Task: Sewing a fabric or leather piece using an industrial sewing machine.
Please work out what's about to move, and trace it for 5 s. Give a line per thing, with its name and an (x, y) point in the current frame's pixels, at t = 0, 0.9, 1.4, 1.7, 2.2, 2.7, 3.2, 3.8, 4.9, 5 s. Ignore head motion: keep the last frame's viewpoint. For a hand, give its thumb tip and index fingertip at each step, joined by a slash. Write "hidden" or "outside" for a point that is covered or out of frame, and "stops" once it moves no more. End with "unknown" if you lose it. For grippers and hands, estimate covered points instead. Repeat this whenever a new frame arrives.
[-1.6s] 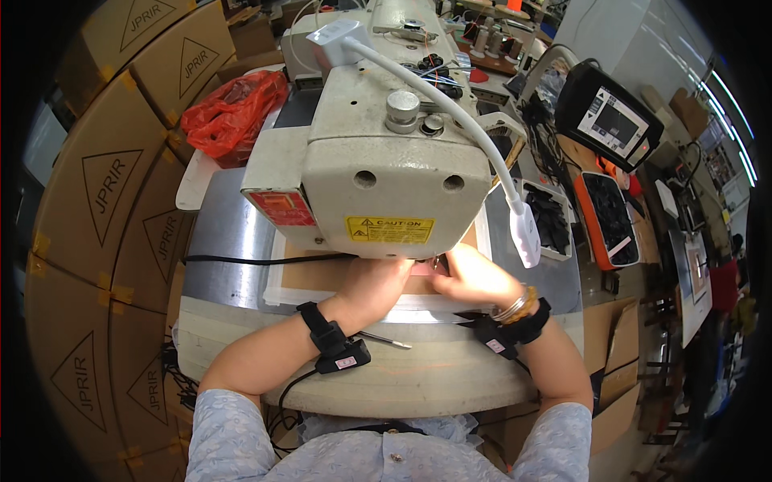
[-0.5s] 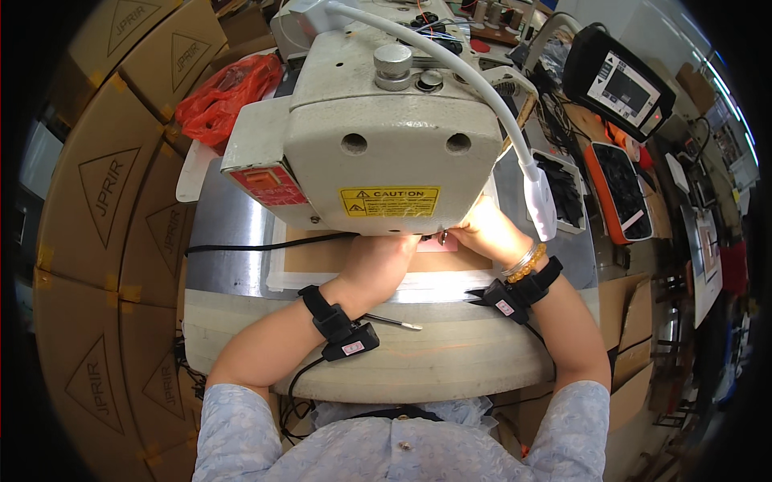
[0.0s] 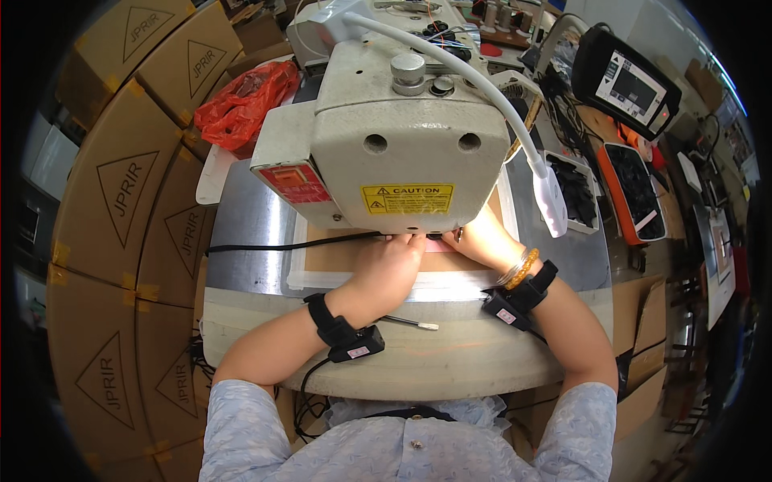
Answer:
small black fabric piece: (433, 236) (417, 240) (421, 238) hidden hidden hidden hidden hidden hidden hidden
left hand: (412, 252)/(415, 238) (390, 263)/(410, 239) (389, 257)/(407, 233) (382, 261)/(406, 230) (387, 258)/(404, 239) (384, 263)/(407, 233) stops
right hand: (443, 230)/(434, 213) (428, 246)/(430, 237) (435, 239)/(434, 231) (437, 249)/(427, 239) (441, 252)/(435, 245) (444, 254)/(435, 246) (445, 255)/(438, 246) (443, 257)/(440, 251) (436, 253)/(436, 242) (436, 253)/(435, 241)

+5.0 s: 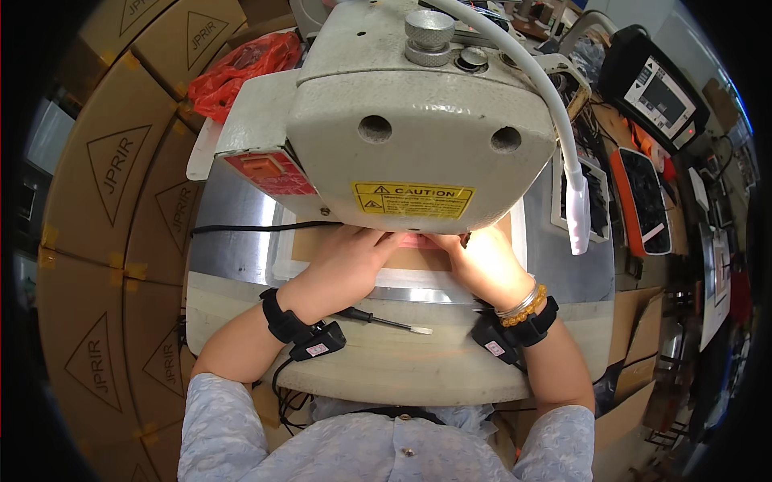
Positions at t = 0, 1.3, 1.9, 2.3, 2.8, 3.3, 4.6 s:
right hand: (433, 249)/(434, 236) (437, 252)/(440, 243) (434, 250)/(433, 240) (436, 250)/(431, 239) (436, 255)/(435, 245) (445, 224)/(432, 206) (450, 244)/(439, 232)

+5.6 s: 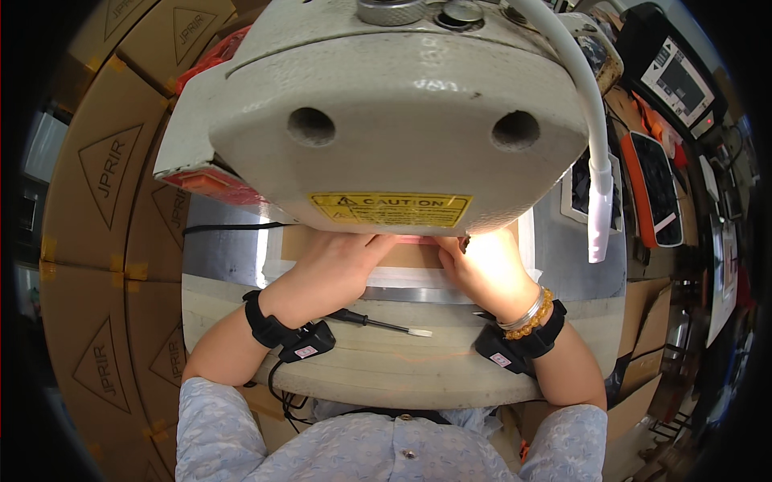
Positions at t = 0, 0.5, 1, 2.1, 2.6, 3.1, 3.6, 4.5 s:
left hand: (365, 253)/(404, 230) (368, 255)/(403, 231) (366, 254)/(404, 228) (375, 245)/(407, 218) (384, 246)/(406, 220) (380, 250)/(400, 233) (386, 247)/(403, 228) (369, 266)/(405, 224)
right hand: (439, 250)/(447, 242) (442, 251)/(447, 225) (449, 244)/(444, 227) (433, 233)/(420, 220) (432, 233)/(426, 221) (444, 243)/(437, 236) stops

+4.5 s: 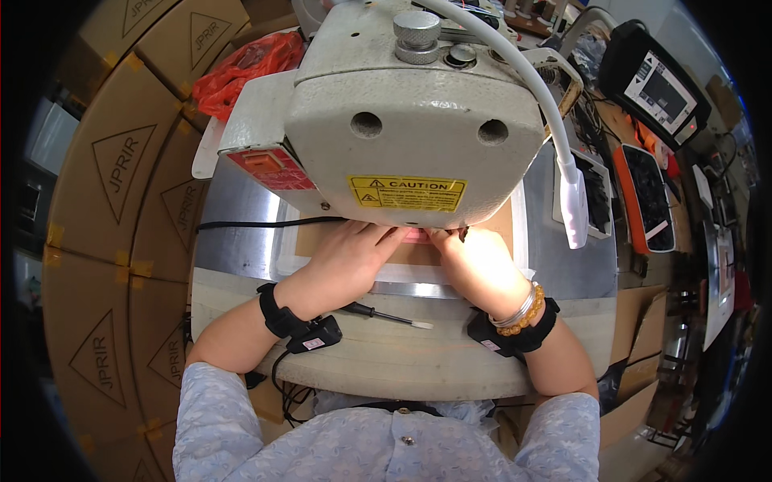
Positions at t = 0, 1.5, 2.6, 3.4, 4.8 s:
left hand: (375, 267)/(410, 228) (377, 259)/(409, 232) (390, 255)/(415, 233) (382, 252)/(406, 228) (380, 252)/(403, 227)
right hand: (447, 250)/(441, 236) (450, 249)/(445, 239) (455, 250)/(449, 243) (457, 225)/(453, 217) (447, 240)/(444, 232)

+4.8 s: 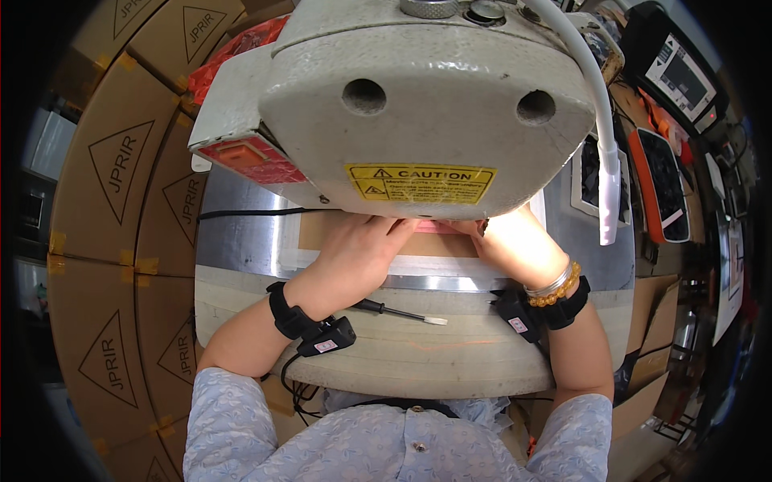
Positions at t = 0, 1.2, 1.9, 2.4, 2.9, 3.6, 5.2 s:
thin black-handled screwdriver: (397, 312) (402, 314) (348, 222) hidden hidden hidden hidden
left hand: (390, 242)/(414, 215) (388, 302)/(392, 277) (351, 243)/(380, 211) (363, 218)/(385, 207) (366, 220)/(388, 210) (359, 223)/(398, 207) (366, 219)/(395, 210)
right hand: (461, 229)/(459, 220) (457, 233)/(444, 215) (454, 228)/(444, 217) (454, 239)/(446, 230) (456, 241)/(450, 231) (463, 231)/(449, 223) (468, 230)/(462, 224)

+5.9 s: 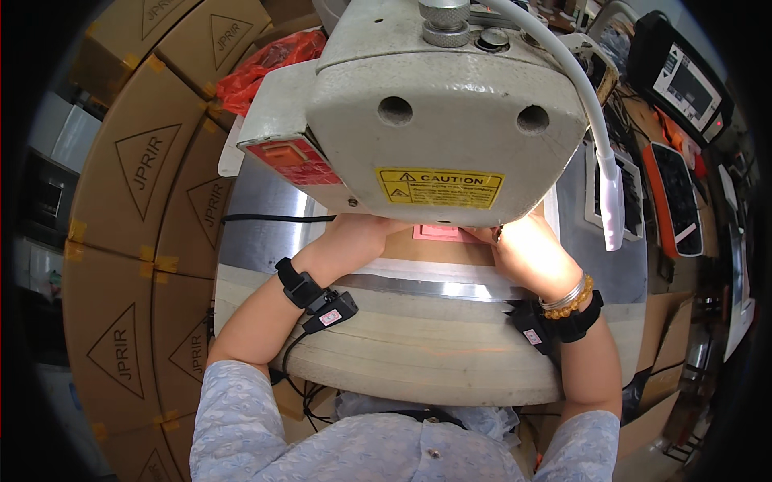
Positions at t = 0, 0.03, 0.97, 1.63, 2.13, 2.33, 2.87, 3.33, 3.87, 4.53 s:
thin black-handled screwdriver: hidden hidden hidden hidden (394, 235) (396, 242) (401, 259) (404, 256) (404, 258) (406, 263)
left hand: (385, 223)/(422, 215) (386, 221)/(422, 213) (387, 215)/(402, 209) (384, 218)/(426, 210) (383, 223)/(413, 213) (376, 202)/(395, 190) (383, 235)/(420, 225) (391, 234)/(424, 223) (389, 231)/(426, 219) (395, 236)/(426, 225)
right hand: (485, 240)/(477, 235) (486, 240)/(478, 235) (489, 231)/(476, 227) (484, 234)/(473, 228) (489, 232)/(472, 223) (496, 228)/(475, 212) (485, 239)/(478, 230) (488, 242)/(483, 235) (487, 238)/(480, 233) (495, 235)/(488, 229)

